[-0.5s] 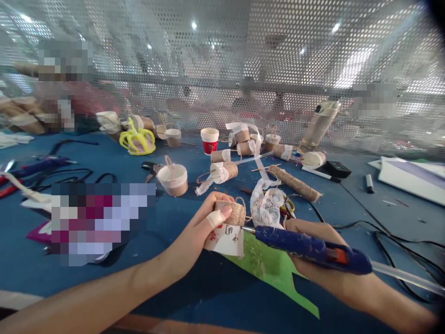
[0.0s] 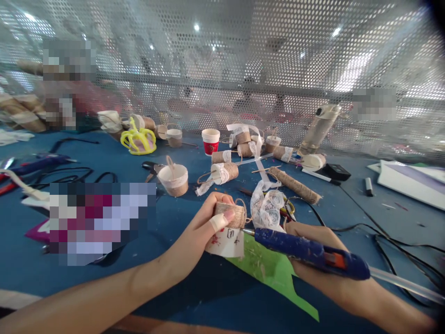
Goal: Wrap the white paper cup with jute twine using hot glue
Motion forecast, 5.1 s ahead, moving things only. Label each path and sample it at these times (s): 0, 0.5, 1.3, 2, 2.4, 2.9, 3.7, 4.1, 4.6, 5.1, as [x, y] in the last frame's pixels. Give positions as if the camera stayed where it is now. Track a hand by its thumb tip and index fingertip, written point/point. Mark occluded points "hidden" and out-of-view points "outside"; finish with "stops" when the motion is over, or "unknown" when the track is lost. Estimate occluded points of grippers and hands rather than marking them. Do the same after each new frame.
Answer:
white paper cup partly wrapped in jute twine: [227, 231] [225, 230] [224, 229] [226, 231] [224, 225] [240, 250] [238, 233] [242, 236] [245, 241] [246, 237]
blue hot glue gun: [309, 252] [307, 252] [305, 249] [308, 251] [304, 240] [297, 225] [306, 222] [300, 220] [295, 220] [299, 225]
left hand: [230, 209]/[231, 212] [232, 209]/[229, 211] [224, 204]/[228, 204] [226, 205]/[231, 205] [224, 202]/[226, 200] [246, 222]/[243, 216] [235, 209]/[234, 210] [236, 211]/[237, 213] [238, 216]/[241, 219] [239, 211]/[245, 212]
right hand: [290, 263]/[309, 265] [289, 263]/[306, 263] [290, 262]/[306, 262] [288, 262]/[302, 265] [287, 250]/[299, 257] [267, 237]/[265, 216] [268, 234]/[278, 239] [269, 231]/[279, 239] [267, 233]/[272, 240] [267, 231]/[268, 226]

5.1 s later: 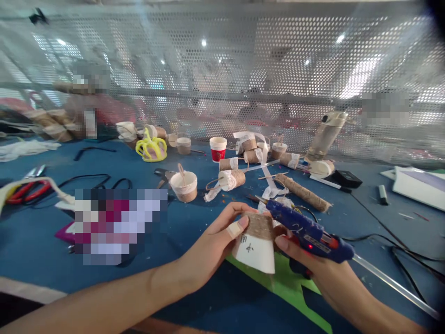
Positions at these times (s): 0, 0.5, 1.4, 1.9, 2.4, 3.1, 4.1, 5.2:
white paper cup partly wrapped in jute twine: [255, 242] [253, 249] [248, 239] [245, 252] [246, 276] [241, 234] [242, 230] [240, 230]
blue hot glue gun: [308, 232] [308, 241] [308, 241] [327, 217] [284, 207] [335, 266] [324, 268] [324, 260]
left hand: [248, 217]/[254, 218] [259, 231]/[253, 225] [248, 221]/[248, 217] [249, 226]/[255, 226] [245, 247]/[272, 237] [240, 216]/[243, 190] [242, 219]/[246, 192] [235, 212]/[243, 192]
right hand: [276, 237]/[277, 233] [274, 242]/[276, 226] [273, 249]/[276, 236] [286, 228]/[290, 226] [265, 220]/[267, 223] [302, 259]/[323, 270] [306, 269]/[329, 269] [307, 270]/[328, 271]

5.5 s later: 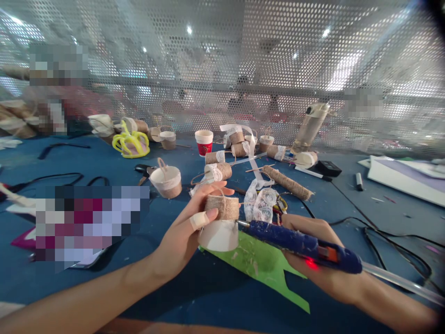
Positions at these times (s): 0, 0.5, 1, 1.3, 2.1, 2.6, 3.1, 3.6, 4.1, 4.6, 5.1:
white paper cup partly wrapped in jute twine: [220, 224] [218, 221] [239, 267] [235, 248] [234, 234] [238, 235] [242, 238] [246, 232] [237, 239] [230, 242] [245, 288]
blue hot glue gun: [301, 245] [299, 240] [311, 234] [315, 236] [302, 222] [292, 216] [287, 216] [296, 223] [292, 237] [302, 230] [300, 221]
left hand: [216, 206]/[226, 187] [214, 205]/[224, 185] [242, 241]/[255, 224] [241, 226]/[249, 220] [231, 217]/[234, 211] [233, 218]/[238, 212] [233, 217]/[239, 212] [232, 212]/[244, 208] [241, 218]/[239, 216] [229, 219]/[242, 212] [251, 267]/[269, 255]
right hand: [287, 255]/[305, 255] [284, 249]/[302, 253] [273, 237]/[281, 231] [274, 243]/[283, 238] [266, 232]/[274, 232] [262, 231]/[270, 237] [261, 231]/[268, 232] [266, 225]/[272, 223] [265, 241]/[268, 236] [269, 233]/[277, 230] [266, 230]/[270, 222]

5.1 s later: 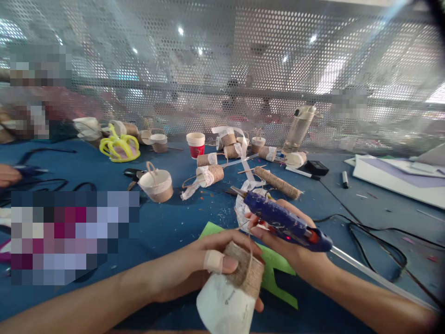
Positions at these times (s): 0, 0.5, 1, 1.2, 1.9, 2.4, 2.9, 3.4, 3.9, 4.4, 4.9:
white paper cup partly wrapped in jute twine: [232, 289] [215, 263] [212, 231] [211, 231] [210, 227] [208, 228] [208, 228] [207, 228] stops
blue hot glue gun: [285, 221] [294, 207] [295, 256] [293, 257] [289, 260] [287, 259] [289, 266] [288, 264] [288, 264] [291, 269] [292, 268]
left hand: [237, 268]/[256, 256] [211, 232]/[233, 195] [210, 208]/[215, 183] [211, 209]/[215, 184] [208, 212]/[212, 184] [207, 209]/[215, 189] [210, 209]/[216, 188] [207, 207]/[216, 188] [201, 205]/[213, 188] [201, 206]/[215, 191] [196, 202]/[214, 188]
right hand: [254, 231]/[258, 223] [263, 216]/[269, 217] [269, 257]/[292, 258] [267, 255]/[290, 255] [273, 256]/[291, 255] [274, 262]/[291, 256] [274, 261]/[292, 259] [272, 258]/[291, 258] [273, 258]/[291, 258] [277, 261]/[292, 260] [276, 262]/[293, 261]

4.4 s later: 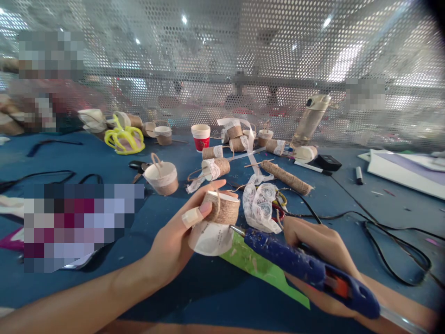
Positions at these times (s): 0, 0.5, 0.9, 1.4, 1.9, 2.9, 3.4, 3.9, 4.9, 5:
white paper cup partly wrapped in jute twine: [214, 224] [212, 224] [213, 224] [212, 226] [212, 226] [218, 223] [214, 219] [237, 277] [238, 239] [239, 239]
blue hot glue gun: [306, 268] [307, 268] [308, 271] [311, 273] [311, 273] [306, 271] [308, 254] [320, 242] [311, 228] [309, 228]
left hand: [209, 200]/[223, 184] [203, 194]/[222, 181] [208, 195]/[225, 186] [206, 195]/[225, 186] [205, 195]/[225, 185] [220, 208]/[222, 193] [211, 198]/[218, 186] [249, 248]/[260, 230] [234, 216]/[239, 210] [233, 216]/[239, 209]
right hand: [289, 259]/[307, 259] [287, 260]/[309, 260] [289, 254]/[309, 260] [289, 255]/[309, 260] [292, 258]/[311, 259] [289, 262]/[306, 261] [286, 257]/[306, 255] [278, 242]/[292, 244] [270, 239]/[279, 234] [268, 241]/[278, 235]

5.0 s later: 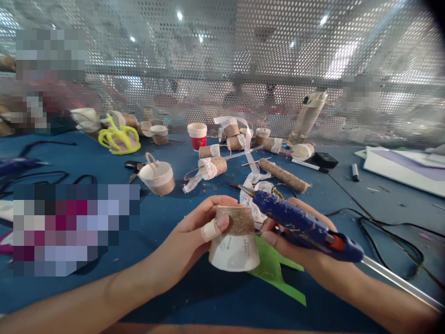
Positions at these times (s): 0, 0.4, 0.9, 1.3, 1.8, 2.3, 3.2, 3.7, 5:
white paper cup partly wrapped in jute twine: [234, 238] [236, 239] [238, 240] [237, 240] [234, 241] [231, 236] [227, 250] [235, 297] hidden
blue hot glue gun: [305, 225] [301, 221] [300, 220] [296, 220] [293, 227] [296, 227] [309, 223] [292, 217] [309, 258]
left hand: [228, 216]/[235, 208] [230, 221]/[238, 209] [230, 226]/[239, 212] [230, 225]/[242, 210] [235, 223]/[239, 210] [227, 214]/[239, 205] [231, 217]/[247, 218] [245, 262]/[271, 252] unknown
right hand: [264, 239]/[274, 233] [261, 233]/[271, 232] [262, 234]/[271, 230] [259, 234]/[269, 226] [258, 238]/[265, 233] [260, 238]/[267, 232] [267, 227]/[276, 224] [259, 228]/[264, 224] [282, 252]/[302, 256]

